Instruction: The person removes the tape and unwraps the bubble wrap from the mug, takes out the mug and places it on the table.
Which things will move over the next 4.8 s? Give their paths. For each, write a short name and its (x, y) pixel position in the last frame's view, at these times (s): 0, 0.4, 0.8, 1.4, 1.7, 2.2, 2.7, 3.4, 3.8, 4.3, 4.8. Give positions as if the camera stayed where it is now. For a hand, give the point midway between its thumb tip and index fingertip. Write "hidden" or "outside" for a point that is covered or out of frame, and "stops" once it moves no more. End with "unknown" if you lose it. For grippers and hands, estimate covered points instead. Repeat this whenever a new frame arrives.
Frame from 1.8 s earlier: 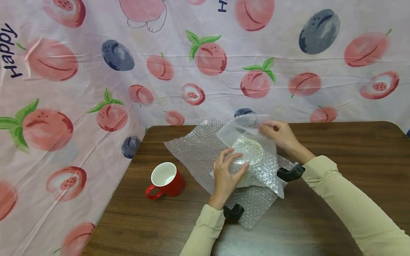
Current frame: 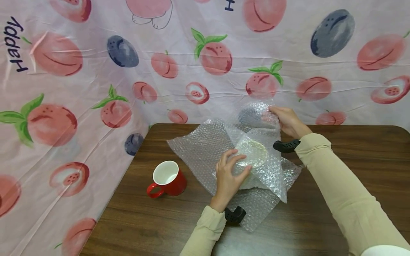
right hand: (259, 108) (260, 106) (260, 104) (260, 101) (261, 99) (262, 99) (264, 102) (272, 107) (266, 120) (248, 153) (245, 162)

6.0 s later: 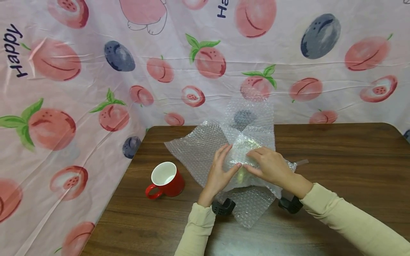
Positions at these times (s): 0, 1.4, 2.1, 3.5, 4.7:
clear bubble wrap sheet: (252, 146) (252, 145) (253, 146) (258, 147) (268, 149)
right hand: (238, 161) (248, 150) (251, 148) (276, 143) (309, 150)

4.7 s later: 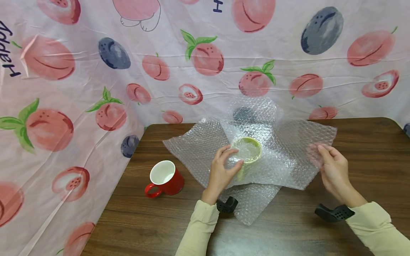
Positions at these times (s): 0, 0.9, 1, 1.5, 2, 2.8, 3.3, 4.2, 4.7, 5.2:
right hand: (309, 147) (314, 152) (315, 152) (317, 154) (330, 147) (316, 131) (268, 133) (249, 135) (242, 139) (240, 140)

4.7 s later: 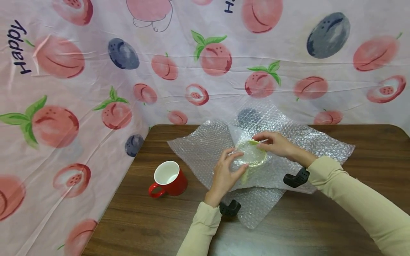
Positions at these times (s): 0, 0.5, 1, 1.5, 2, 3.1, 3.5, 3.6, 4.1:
right hand: (247, 142) (245, 143) (247, 147) (248, 150) (250, 149) (250, 150) (249, 147) (248, 143) (241, 139)

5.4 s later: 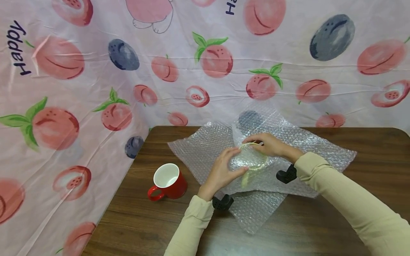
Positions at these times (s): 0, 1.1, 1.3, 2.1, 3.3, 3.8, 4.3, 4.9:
left hand: (237, 159) (237, 159) (236, 159) (235, 161) (230, 161) (231, 169) (233, 184) (233, 182)

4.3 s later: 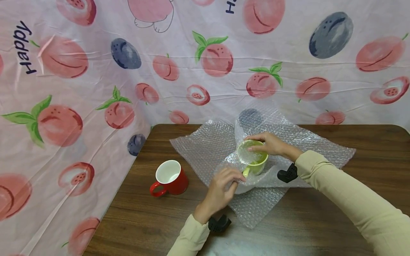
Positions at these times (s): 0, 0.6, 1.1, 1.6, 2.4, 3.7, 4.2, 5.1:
clear bubble wrap sheet: (273, 154) (273, 155) (273, 156) (273, 158) (272, 160) (272, 164) stops
left hand: (234, 180) (234, 178) (236, 183) (238, 193) (235, 206) (234, 219) (233, 223) (239, 238)

